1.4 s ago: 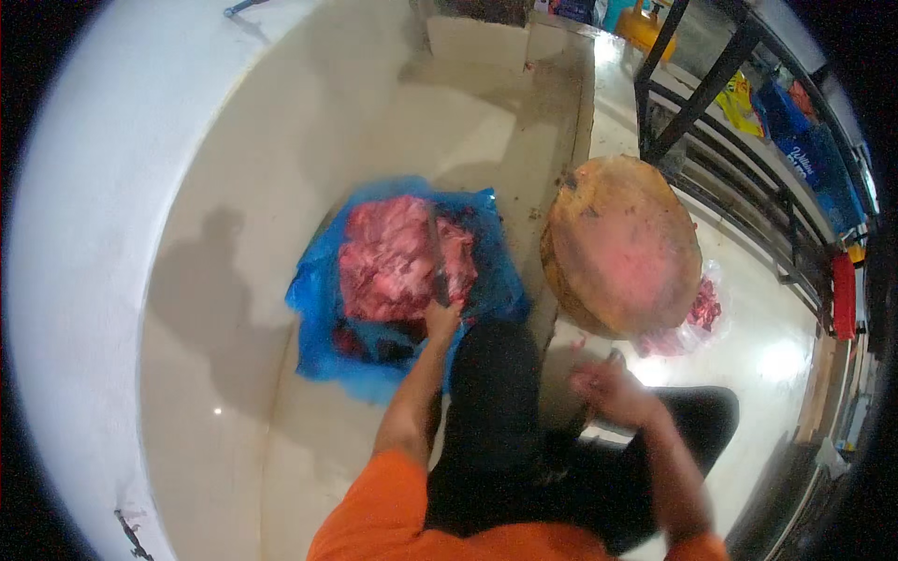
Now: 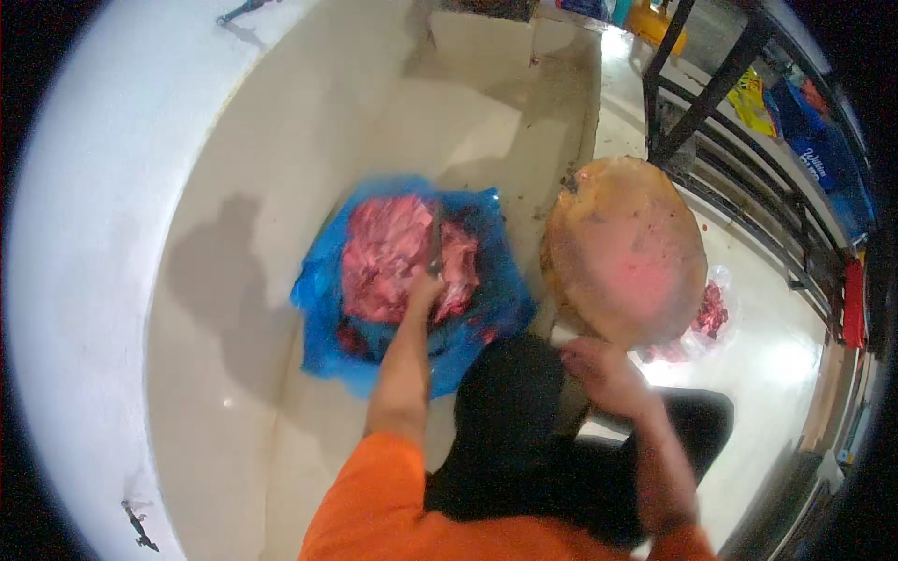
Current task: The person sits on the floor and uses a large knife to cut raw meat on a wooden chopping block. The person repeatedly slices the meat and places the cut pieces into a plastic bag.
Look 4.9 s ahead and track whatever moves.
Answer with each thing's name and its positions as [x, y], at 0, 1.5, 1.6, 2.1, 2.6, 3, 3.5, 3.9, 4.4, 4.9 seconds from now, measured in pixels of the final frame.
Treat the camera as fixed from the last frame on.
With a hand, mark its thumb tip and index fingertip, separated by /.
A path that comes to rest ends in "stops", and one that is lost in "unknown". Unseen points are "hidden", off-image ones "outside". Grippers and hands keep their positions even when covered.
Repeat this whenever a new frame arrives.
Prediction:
large cleaver with black handle: [435, 238] [178, 114] [284, 163] [437, 246] [422, 249] [442, 248] [363, 207] [445, 257] [457, 278] [329, 221]
left hand: [448, 276]/[437, 282] [312, 85]/[311, 106] [399, 209]/[376, 206] [450, 296]/[439, 291] [441, 277]/[421, 264] [451, 284]/[440, 277] [417, 242]/[391, 236] [457, 310]/[440, 301] [470, 330]/[464, 323] [432, 264]/[417, 257]

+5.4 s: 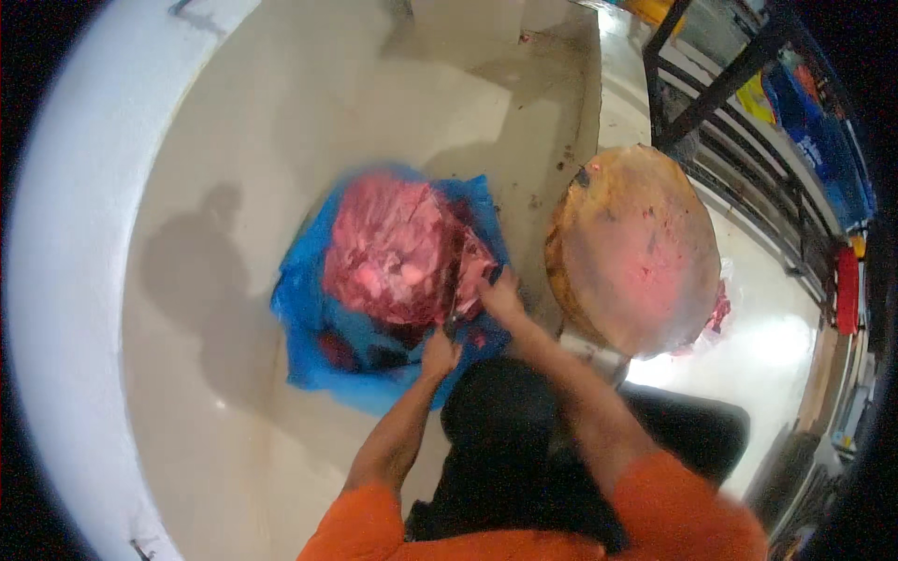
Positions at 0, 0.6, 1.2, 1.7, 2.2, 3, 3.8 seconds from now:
large cleaver with black handle: [453, 285] [452, 307] [410, 307] [403, 271] [391, 194] [669, 247] [646, 224]
large chunk of raw meat: [474, 269] [482, 282] [465, 287] [481, 251] [641, 245] [673, 263] [676, 262]
left hand: [456, 341]/[445, 329] [447, 370]/[440, 350] [414, 377]/[405, 361] [432, 361]/[427, 352] [386, 322]/[355, 289] [635, 338]/[615, 306] [614, 305]/[590, 280]
right hand: [479, 277]/[493, 267] [474, 277]/[498, 260] [465, 292]/[484, 260] [474, 248]/[503, 214] [666, 254]/[662, 234] [684, 264]/[707, 223] [693, 260]/[711, 230]

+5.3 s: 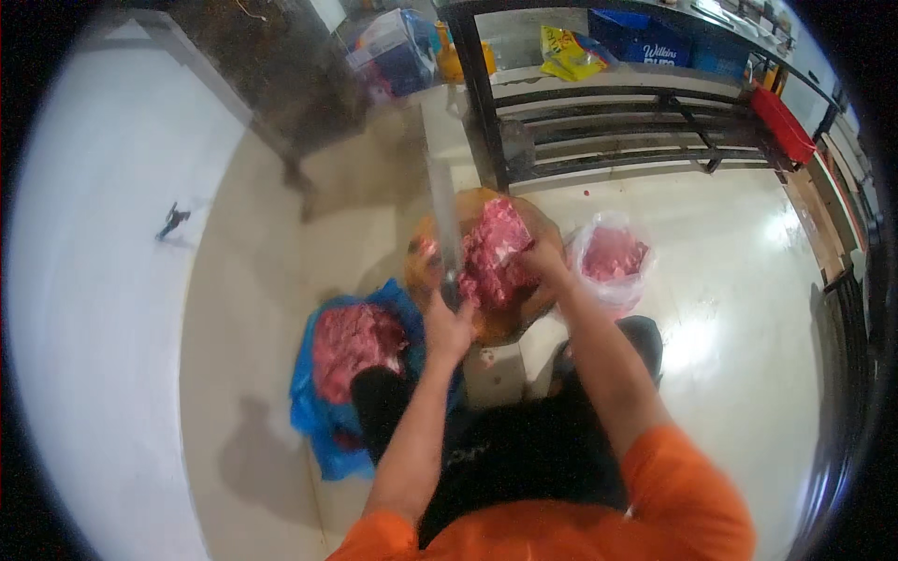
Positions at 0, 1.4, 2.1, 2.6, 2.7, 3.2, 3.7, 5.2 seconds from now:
large cleaver with black handle: [445, 227] [445, 267] [415, 277] [413, 285] [437, 275] [448, 270] [470, 161] [480, 263]
large chunk of raw meat: [498, 250] [477, 222] [475, 214] stops
slice of raw meat: hidden [463, 287] [466, 274] [465, 275] [479, 273] [491, 289] [514, 294] [511, 286]
left hand: [469, 299]/[451, 289] [471, 310]/[457, 315] [439, 341]/[430, 334] [435, 352]/[423, 341] [448, 348]/[436, 337] [459, 344]/[443, 335] [493, 286]/[470, 262] [472, 335]/[460, 326]
right hand: [510, 257]/[517, 247] [505, 233]/[518, 217] [484, 288]/[488, 278] [478, 289]/[484, 284] [479, 291]/[484, 285] [513, 292]/[516, 286] [519, 294]/[530, 294] [499, 300]/[504, 285]

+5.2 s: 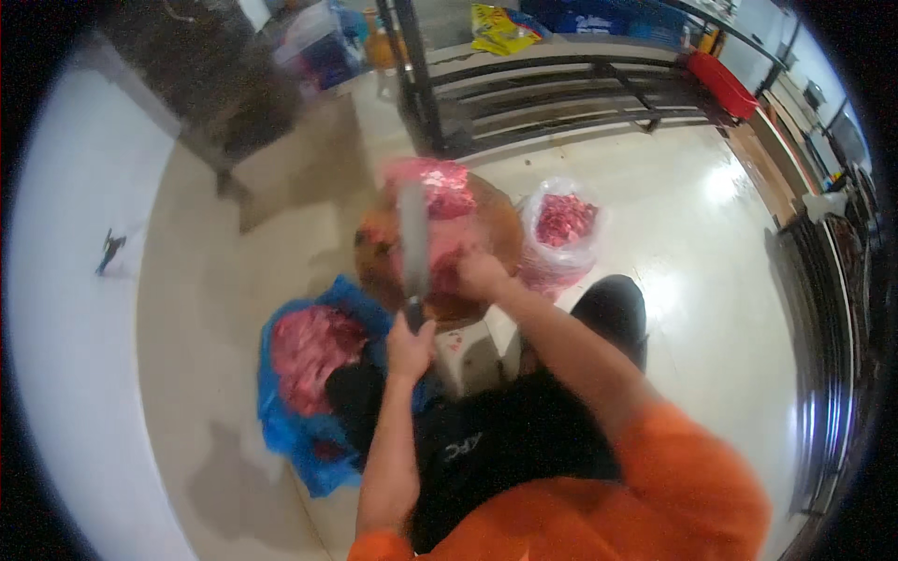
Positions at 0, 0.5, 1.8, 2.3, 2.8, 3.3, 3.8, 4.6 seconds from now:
large cleaver with black handle: [413, 248] [377, 272] [406, 254] [442, 258] [377, 244] [315, 269] [370, 272] [387, 267]
large chunk of raw meat: [438, 188] [438, 188] [438, 188] [438, 188] [438, 188] [438, 188] [438, 188] [407, 191]
slice of raw meat: [449, 266] [418, 274] [449, 266] [457, 265] [424, 266] hidden hidden hidden
left hand: [419, 326]/[404, 318] [406, 334]/[393, 327] [421, 328]/[403, 318] [442, 312]/[422, 306] [394, 318]/[378, 313] [360, 331]/[351, 329] [398, 328]/[389, 324] [406, 331]/[395, 328]
right hand: [439, 283]/[441, 267] [434, 299]/[434, 287] [470, 274]/[464, 263] [465, 277]/[464, 263] [422, 270]/[420, 252] [370, 252]/[367, 248] [537, 187]/[528, 178] [412, 198]/[410, 174]

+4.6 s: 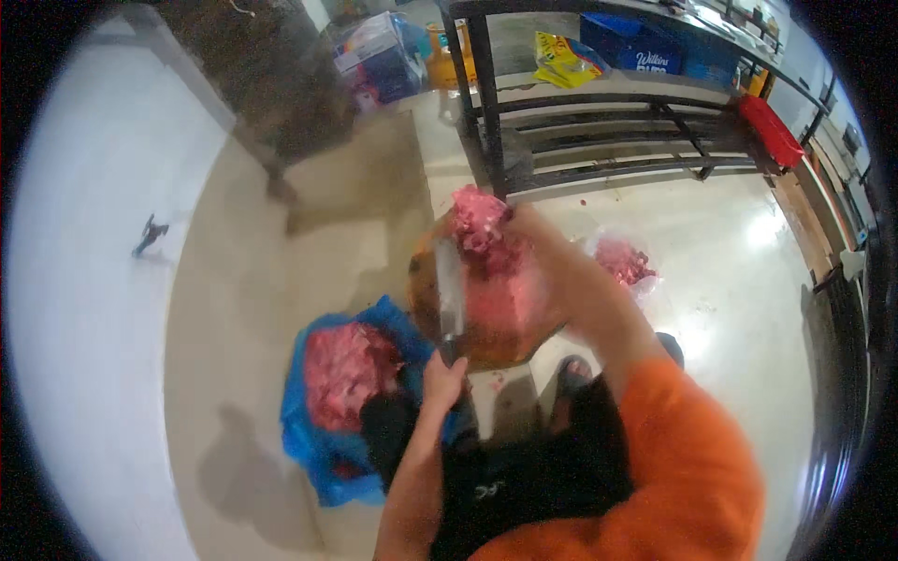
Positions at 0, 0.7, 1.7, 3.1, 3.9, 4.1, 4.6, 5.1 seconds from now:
large cleaver with black handle: [450, 297] [438, 305] [479, 237] [468, 294] [390, 295] [396, 295] [391, 299] [408, 298]
large chunk of raw meat: [481, 224] [458, 291] [515, 271] [518, 270] [487, 226] stops
left hand: [460, 365]/[449, 359] [460, 361]/[438, 353] [491, 315]/[462, 302] [478, 355]/[472, 356] [426, 362]/[419, 359] [425, 363]/[419, 361] [427, 362]/[420, 361] [437, 362]/[429, 359]
right hand: [485, 232]/[485, 206] [479, 243]/[485, 230] [531, 240]/[532, 229] [532, 249]/[552, 232] [441, 246]/[435, 231] [444, 255]/[438, 248] [466, 271]/[453, 254] [501, 286]/[496, 267]

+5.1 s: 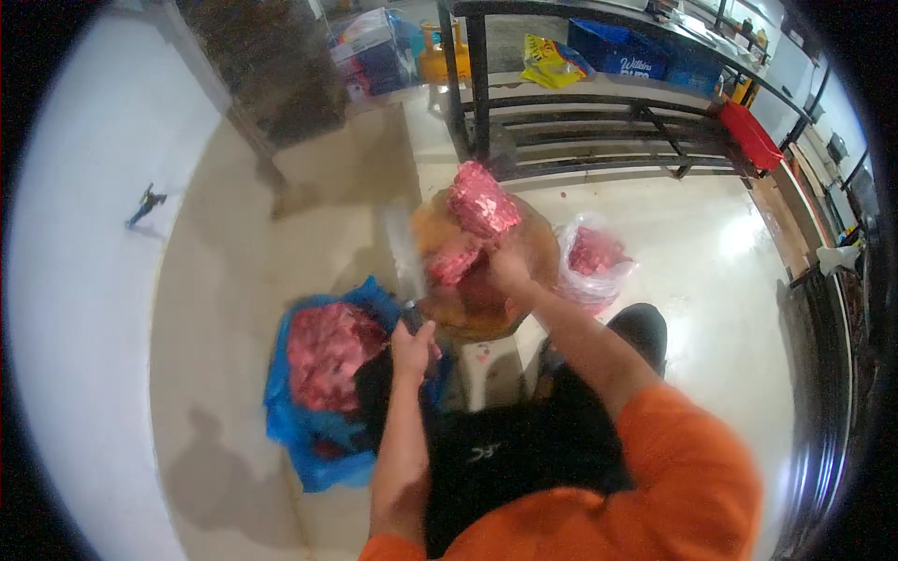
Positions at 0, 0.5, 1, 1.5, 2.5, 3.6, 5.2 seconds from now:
large cleaver with black handle: [404, 264] [423, 272] [418, 269] [439, 274] [502, 260] [414, 284] [509, 210]
slice of raw meat: [455, 261] [469, 272] [463, 268] [481, 277] [475, 270] [448, 269] [503, 280]
left hand: [429, 325]/[421, 323] [433, 336]/[423, 330] [439, 332]/[427, 326] [451, 345]/[438, 338] [496, 308]/[476, 299] [443, 345]/[434, 344] [509, 295]/[483, 274]
right hand: [489, 262]/[485, 245] [503, 281]/[506, 277] [547, 227]/[549, 220] [506, 279]/[503, 268] [509, 280]/[507, 271] [547, 217]/[552, 209] [520, 288]/[523, 286]

